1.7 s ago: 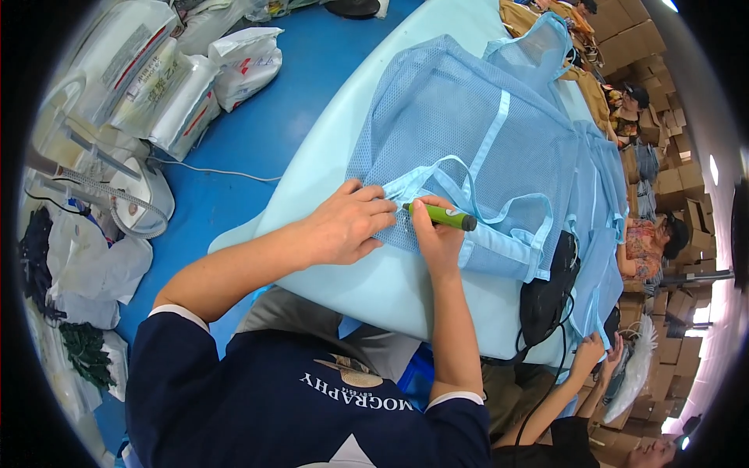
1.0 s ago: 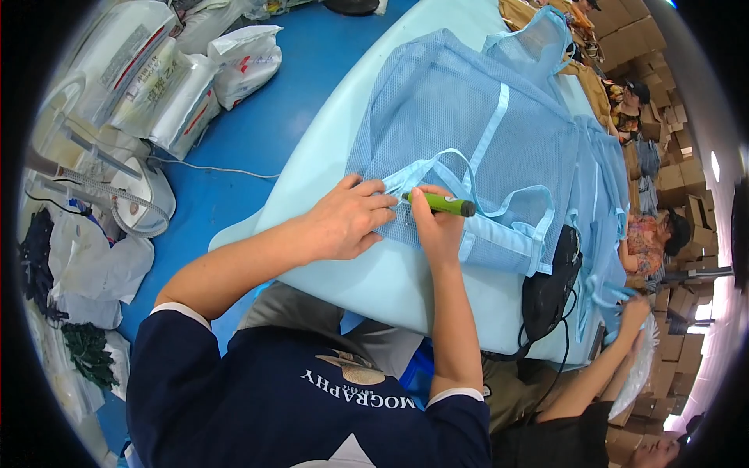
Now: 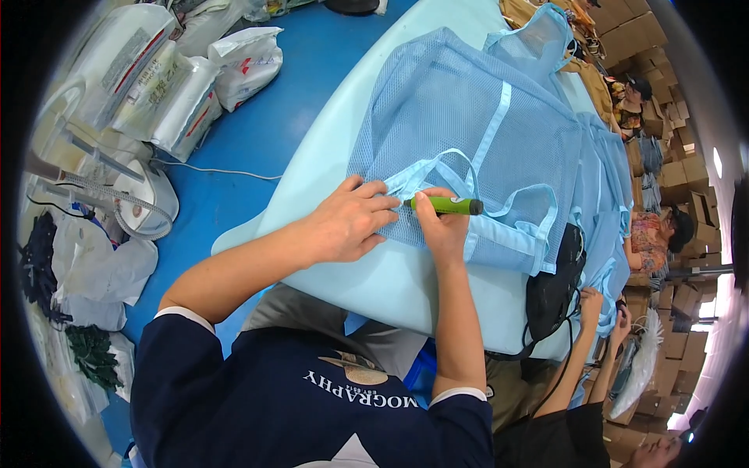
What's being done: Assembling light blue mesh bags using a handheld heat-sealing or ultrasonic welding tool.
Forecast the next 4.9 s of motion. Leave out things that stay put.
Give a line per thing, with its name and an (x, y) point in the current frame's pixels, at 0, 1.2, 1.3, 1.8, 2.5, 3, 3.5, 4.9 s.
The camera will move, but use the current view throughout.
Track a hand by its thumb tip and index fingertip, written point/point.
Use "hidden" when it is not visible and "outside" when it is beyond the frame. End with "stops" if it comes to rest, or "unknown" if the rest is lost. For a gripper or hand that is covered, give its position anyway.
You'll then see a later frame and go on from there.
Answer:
green handheld heat-sealing pen: (445, 205) (439, 202) (441, 204) (438, 203) (435, 205) (433, 204) (434, 199) (436, 189)

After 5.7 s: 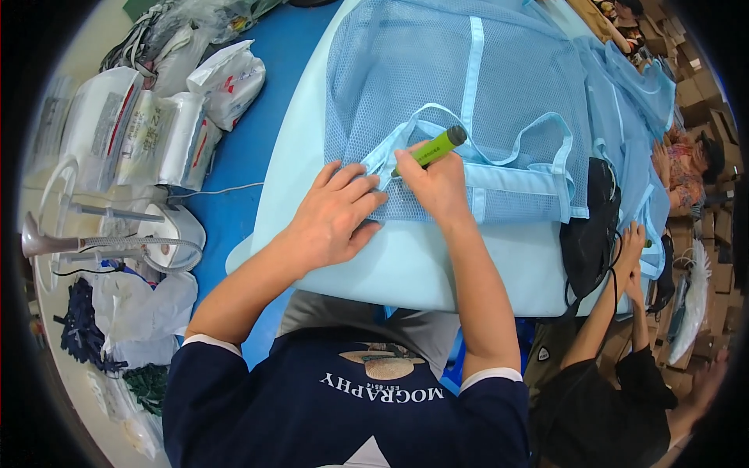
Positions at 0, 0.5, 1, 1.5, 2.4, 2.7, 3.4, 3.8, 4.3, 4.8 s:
green handheld heat-sealing pen: (431, 152) (431, 162) (429, 164) (421, 162) (412, 152) (415, 149) (416, 146) (497, 190) (574, 245) (517, 311)
light blue mesh bag: (458, 108) (458, 108) (461, 107) (462, 106) (471, 107) (473, 106) (474, 108) (482, 110) (502, 122) (486, 155)
left hand: (371, 228)/(385, 198) (374, 226)/(384, 198) (374, 225)/(384, 197) (373, 226)/(383, 198) (369, 223)/(381, 196) (370, 222)/(382, 196) (371, 221)/(381, 195) (364, 221)/(370, 195) (534, 233)/(539, 217) (501, 256)/(492, 247)
right hand: (399, 156)/(405, 163) (401, 160)/(405, 164) (396, 162)/(401, 165) (388, 165)/(394, 164) (384, 158)/(391, 160) (386, 157)/(394, 160) (392, 157)/(401, 163) (469, 176)/(474, 167) (576, 227)/(585, 216) (510, 279)/(533, 275)

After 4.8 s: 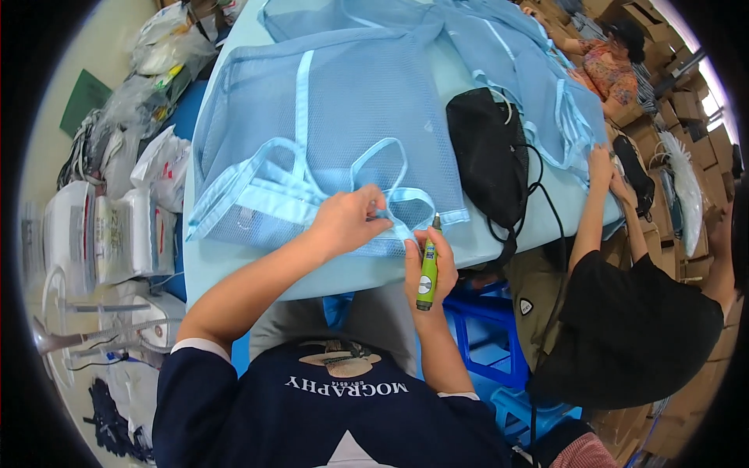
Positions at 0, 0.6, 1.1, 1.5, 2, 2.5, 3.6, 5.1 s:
green handheld heat-sealing pen: (428, 269) (429, 235) (443, 228) (435, 232) (440, 227) (434, 222) (437, 216) (431, 216)
light blue mesh bag: (325, 143) (314, 154) (312, 158) stops
left hand: (388, 223)/(377, 218) (394, 261)/(391, 232) (395, 277)/(397, 245) stops
right hand: (408, 241)/(426, 227) (400, 223)/(408, 199) (412, 220)/(412, 205) (409, 222)/(409, 222) (409, 218)/(409, 221) (408, 214)/(410, 218) (406, 216)/(411, 216) (401, 219)/(404, 216)

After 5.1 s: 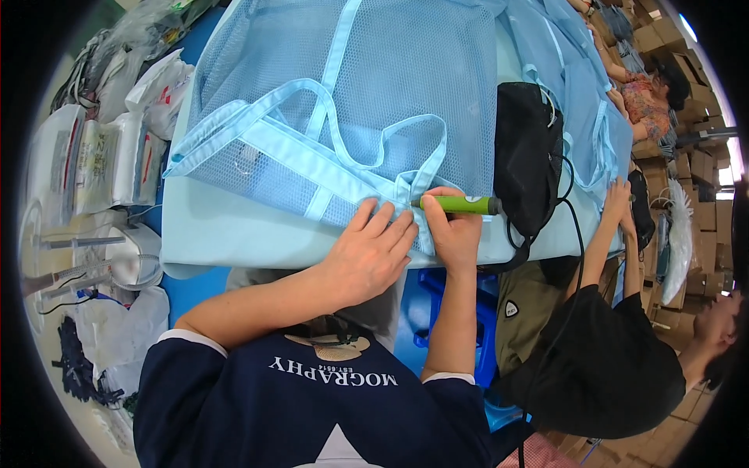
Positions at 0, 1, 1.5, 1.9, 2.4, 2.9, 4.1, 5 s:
right hand: (424, 198)/(427, 195) (431, 197)/(433, 193) (426, 194)/(428, 196) (424, 194)/(426, 196) (426, 191)/(427, 194) (424, 191)/(429, 194) (422, 194)/(427, 196) (441, 195)/(443, 195)

